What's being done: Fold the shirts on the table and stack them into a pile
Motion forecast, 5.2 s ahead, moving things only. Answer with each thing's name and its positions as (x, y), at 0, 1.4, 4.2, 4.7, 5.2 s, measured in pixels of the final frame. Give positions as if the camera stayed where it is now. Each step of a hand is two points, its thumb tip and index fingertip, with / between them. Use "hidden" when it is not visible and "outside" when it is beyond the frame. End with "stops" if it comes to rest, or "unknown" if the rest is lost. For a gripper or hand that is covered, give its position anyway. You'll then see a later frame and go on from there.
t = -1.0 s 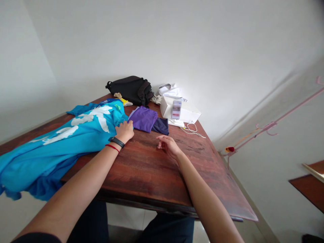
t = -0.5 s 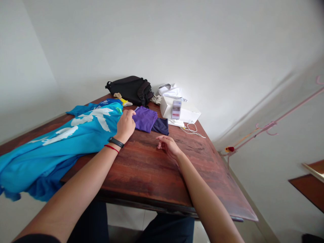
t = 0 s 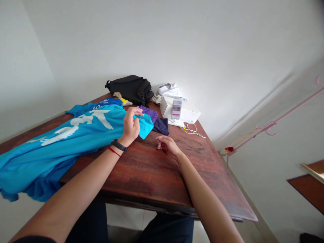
turquoise T-shirt with green logo and white print: (75, 138) (83, 142) (122, 157) (142, 163) (159, 167)
left hand: (137, 119)/(142, 114) (160, 142)/(166, 143) unknown
right hand: (158, 139)/(156, 140) (151, 149)/(153, 144) (261, 189)/(252, 185) unknown

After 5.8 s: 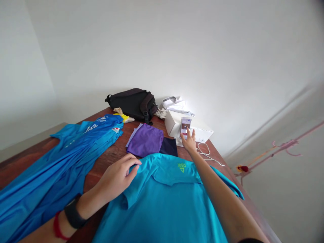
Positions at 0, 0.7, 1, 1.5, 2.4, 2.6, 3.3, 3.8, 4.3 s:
turquoise T-shirt with green logo and white print: (167, 209) (167, 209) (167, 209) (164, 220) (163, 218) (164, 218) (166, 223) (166, 228) outside
left hand: (139, 166)/(142, 166) (143, 176)/(146, 178) (141, 187)/(146, 178) (135, 193)/(141, 177) (146, 182)/(152, 174) (140, 175)/(151, 170) (158, 186)/(170, 174) (151, 175)/(152, 175) (126, 168)/(132, 176)
right hand: (181, 133)/(188, 127) (185, 137)/(192, 131) (190, 156)/(190, 151) outside/(245, 236) (210, 180)/(204, 170) (207, 177)/(201, 171) (216, 168)/(211, 168) (242, 170)/(232, 165) outside

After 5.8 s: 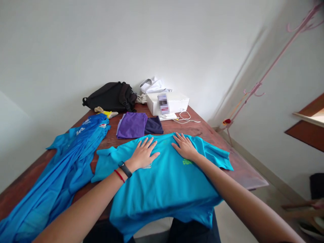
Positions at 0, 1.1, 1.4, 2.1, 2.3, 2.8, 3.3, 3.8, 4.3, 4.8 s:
right hand: (172, 143)/(172, 135) (177, 143)/(175, 139) (177, 143)/(175, 138) (178, 142)/(175, 139) (178, 141)/(175, 139) (179, 140)/(176, 140) (178, 144)/(175, 140) (178, 143)/(176, 140) (215, 147)/(215, 143) (218, 152)/(229, 155)

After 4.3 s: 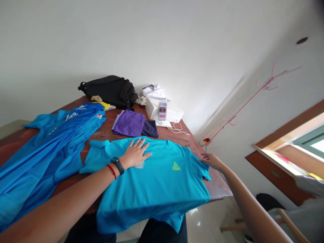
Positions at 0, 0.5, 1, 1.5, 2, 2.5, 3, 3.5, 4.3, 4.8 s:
right hand: (199, 159)/(199, 155) (202, 163)/(209, 167) (202, 163)/(207, 166) (201, 146)/(203, 148) (180, 145)/(179, 142) (179, 160)/(178, 153) (179, 160)/(179, 151) (178, 158)/(181, 149) (173, 149)/(172, 146) (166, 142)/(168, 144)

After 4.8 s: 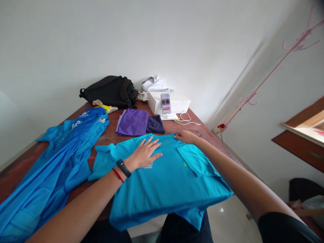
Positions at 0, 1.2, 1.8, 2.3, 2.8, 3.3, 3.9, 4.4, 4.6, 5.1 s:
turquoise T-shirt with green logo and white print: (163, 175) (166, 175) (164, 174) (169, 174) (169, 174) (169, 174) (171, 174) stops
right hand: (174, 137)/(176, 139) (174, 134)/(175, 132) (191, 132)/(187, 131) (191, 132)/(188, 130) (188, 134)/(184, 133) (188, 134)/(185, 134) stops

